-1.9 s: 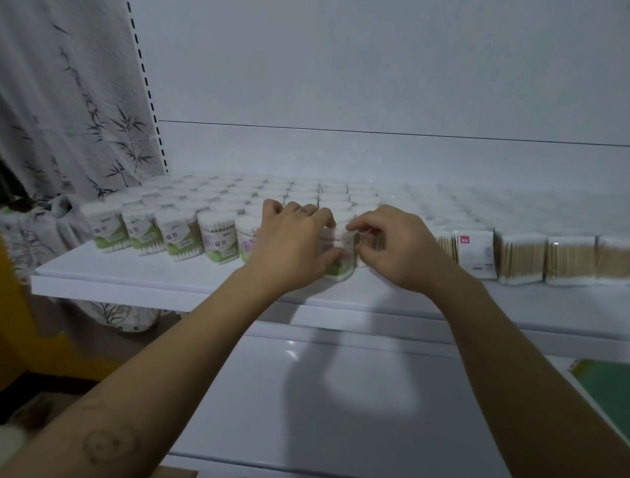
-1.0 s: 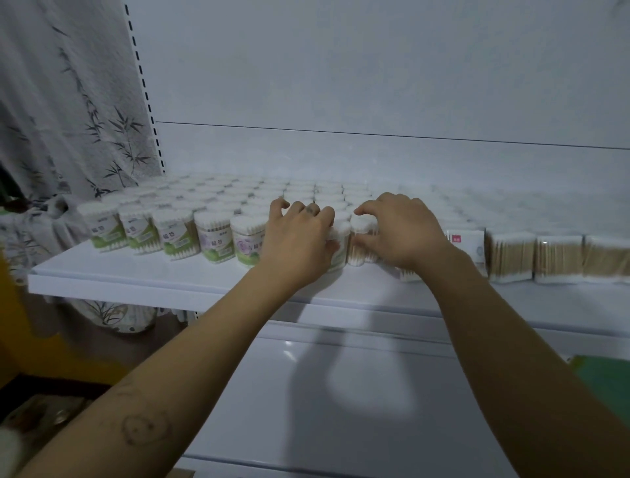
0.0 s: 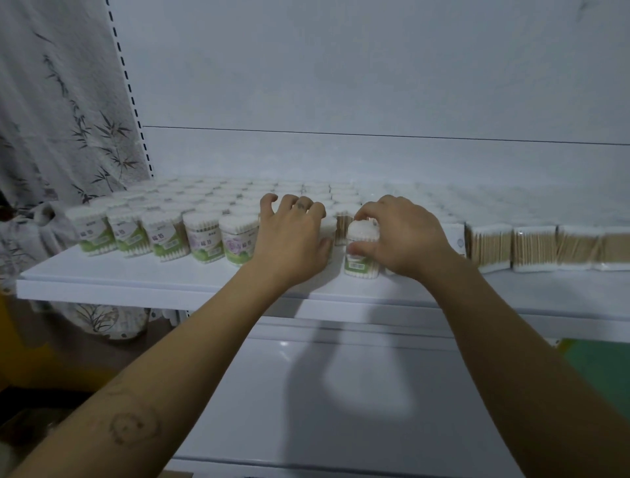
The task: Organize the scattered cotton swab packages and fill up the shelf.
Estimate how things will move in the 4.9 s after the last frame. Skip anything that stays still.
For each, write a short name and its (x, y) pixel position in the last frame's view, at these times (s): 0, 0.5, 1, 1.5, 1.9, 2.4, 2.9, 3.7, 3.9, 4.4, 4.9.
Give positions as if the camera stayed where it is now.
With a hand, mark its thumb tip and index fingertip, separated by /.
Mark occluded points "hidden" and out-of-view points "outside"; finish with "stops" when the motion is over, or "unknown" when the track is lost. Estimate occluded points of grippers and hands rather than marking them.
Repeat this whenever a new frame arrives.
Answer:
green-label cotton swab tub: (344, 227) (344, 227) (344, 227) (344, 227) (354, 217) (364, 181) (358, 163) (353, 207) (355, 208) (354, 212) hidden
left hand: (329, 233)/(320, 210) (344, 239)/(343, 200) (348, 228)/(347, 202) (335, 187)/(334, 178) (339, 194)/(335, 186) (360, 178)/(347, 151) (351, 175)/(338, 142) (343, 205)/(333, 200) (341, 206)/(334, 199) (342, 204)/(333, 198) (337, 213)/(334, 212)
right hand: (346, 242)/(354, 215) (366, 248)/(359, 228) (363, 223)/(367, 214) (350, 213)/(342, 197) (335, 213)/(339, 208) (345, 160)/(348, 164) (349, 171)/(336, 143) (341, 216)/(338, 190) (342, 219)/(338, 194) (341, 215)/(342, 200) (358, 254)/(352, 224)

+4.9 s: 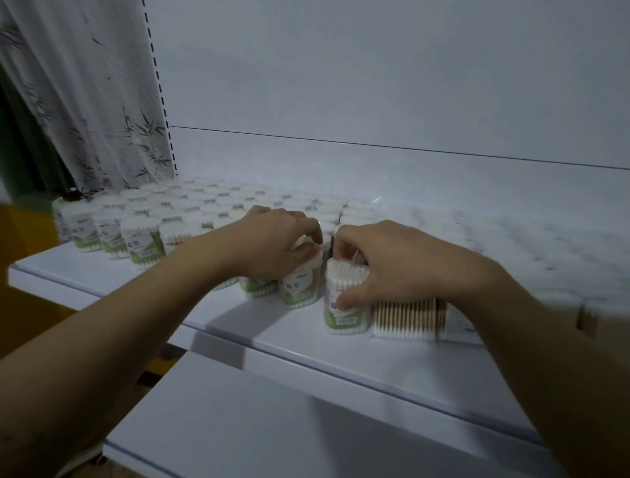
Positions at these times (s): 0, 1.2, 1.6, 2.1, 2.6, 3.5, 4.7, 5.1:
green-label cotton swab tub: (348, 297) hidden (342, 266) stops
flat cotton swab pack with red logo: (406, 313) (406, 313) (409, 302) (396, 317) (415, 320) (405, 309) (394, 299) (394, 299)
flat cotton swab pack with red logo: hidden (543, 333) (543, 333) (543, 333) (543, 333) (543, 333) (543, 333) (560, 326)
left hand: (319, 243)/(322, 240) (374, 258)/(370, 234) (419, 312)/(383, 254) (416, 331)/(374, 262) (435, 341)/(382, 297) (395, 314)/(369, 291) (510, 350)/(498, 318) (539, 323)/(496, 280)
right hand: (328, 305)/(331, 261) (388, 267)/(382, 223) (434, 299)/(432, 260) (433, 311)/(440, 271) (425, 318)/(433, 320) (423, 312)/(443, 278) (591, 340)/(577, 324) (575, 344)/(575, 327)

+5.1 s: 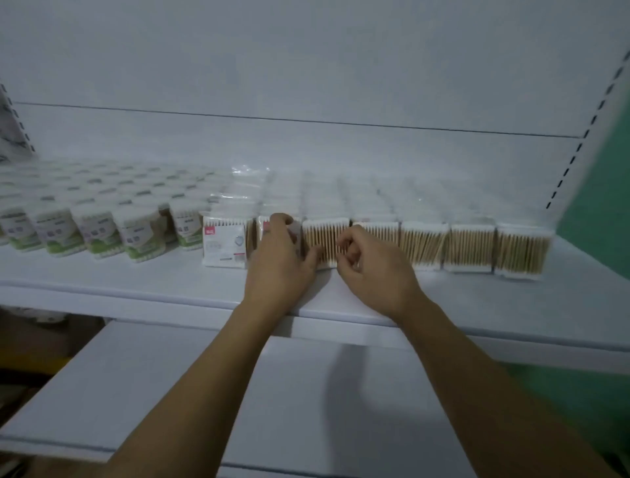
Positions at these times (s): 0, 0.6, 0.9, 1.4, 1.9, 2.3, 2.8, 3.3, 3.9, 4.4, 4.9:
flat cotton swab pack with red logo: (326, 243) (343, 255) (345, 248) (347, 254) (343, 250) stops
flat cotton swab pack with red logo: (377, 239) (377, 239) (377, 239) (377, 239) (377, 239) (377, 239) (374, 253) (381, 241) (379, 252) (377, 246) (377, 246)
left hand: (319, 245)/(293, 218) (323, 252)/(312, 205) (327, 251)/(306, 217) (325, 256)/(315, 240) (328, 265)/(332, 248) (329, 266)/(337, 248) (334, 267)/(339, 256) (360, 250)/(350, 230) (379, 259)/(361, 218) (384, 272)/(383, 251) (382, 278)/(373, 262)
right hand: (336, 254)/(338, 243) (325, 276)/(336, 241) (336, 258)/(354, 230) (340, 258)/(360, 233) (352, 254)/(352, 250) (377, 249)/(373, 212) (361, 256)/(370, 226) (394, 229)/(387, 217) (394, 249)/(387, 232) (420, 236)/(431, 196) (439, 238)/(432, 209)

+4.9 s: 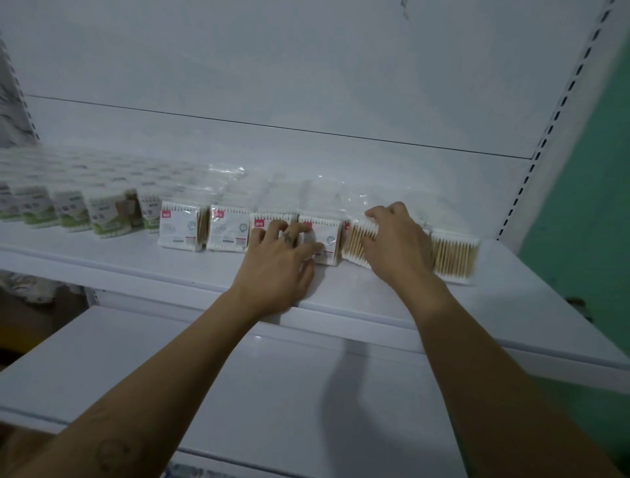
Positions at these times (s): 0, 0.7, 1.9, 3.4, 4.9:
flat cotton swab pack with red logo: (360, 244) (374, 243) (359, 241) (354, 236) (355, 242)
left hand: (311, 263)/(312, 251) (332, 258)/(326, 233) (325, 261)/(323, 245) (269, 250)/(265, 221) (322, 262)/(324, 234)
right hand: (374, 233)/(372, 206) (380, 243)/(373, 197) (377, 247)/(381, 226) (325, 258)/(328, 235) (394, 256)/(403, 219)

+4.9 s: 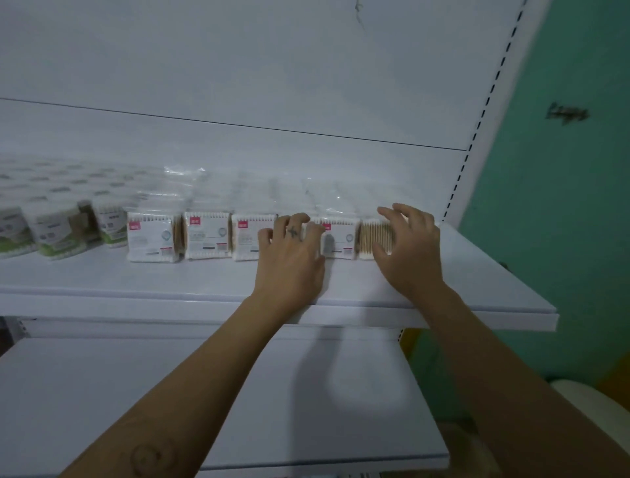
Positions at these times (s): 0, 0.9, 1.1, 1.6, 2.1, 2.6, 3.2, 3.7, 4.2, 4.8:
flat cotton swab pack with red logo: (376, 239) (376, 239) (382, 241) (384, 243) (385, 237) (392, 227) (391, 244) (383, 237) (381, 237) (389, 235)
left hand: (314, 258)/(313, 233) (388, 250)/(392, 207) (388, 253)/(396, 213) (383, 253)/(393, 220) (385, 244)/(393, 226) (410, 237)/(387, 208) (382, 243)/(372, 214) (370, 249)/(361, 227) (369, 251)/(357, 216) (375, 249)/(369, 223)
right hand: (377, 246)/(382, 212) (412, 241)/(414, 205) (423, 244)/(419, 214) (423, 246)/(419, 214) (424, 245)/(423, 210) (409, 229)/(408, 219) (399, 239)/(392, 218) (388, 225)/(383, 214) (389, 230)/(385, 217) (430, 220)/(426, 194)

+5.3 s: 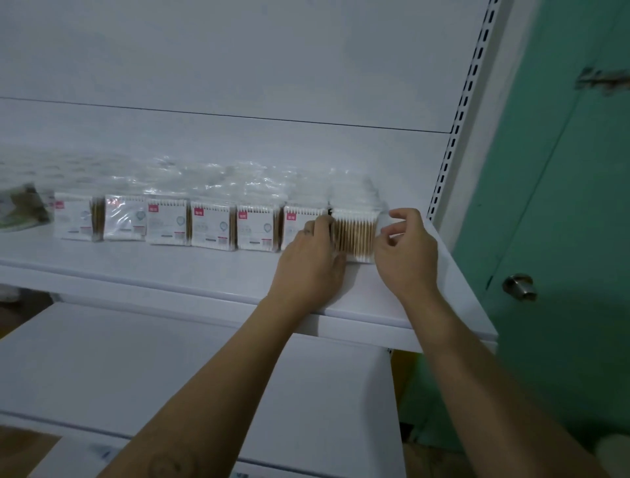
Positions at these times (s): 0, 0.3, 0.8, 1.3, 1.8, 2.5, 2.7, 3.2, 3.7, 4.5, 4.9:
flat cotton swab pack with red logo: (354, 236) (351, 237) (347, 242) (341, 246) (357, 234) (349, 240) (355, 237) stops
left hand: (343, 251)/(333, 221) (341, 252)/(333, 223) (364, 247)/(338, 230) (334, 234)/(328, 220) (343, 248)/(323, 222) (321, 225)/(322, 228) (330, 228)/(312, 204) (343, 254)/(340, 231) (344, 257)/(348, 233) (340, 260)/(344, 237) (308, 255)/(306, 230)
right hand: (381, 235)/(389, 212) (374, 234)/(381, 212) (372, 242)/(355, 226) (355, 240)/(353, 214) (373, 231)/(375, 208) (350, 244)/(357, 218) (357, 239)/(365, 220) (358, 244)/(381, 233) (364, 249)/(375, 235) (362, 244)/(372, 239) (363, 228)/(390, 197)

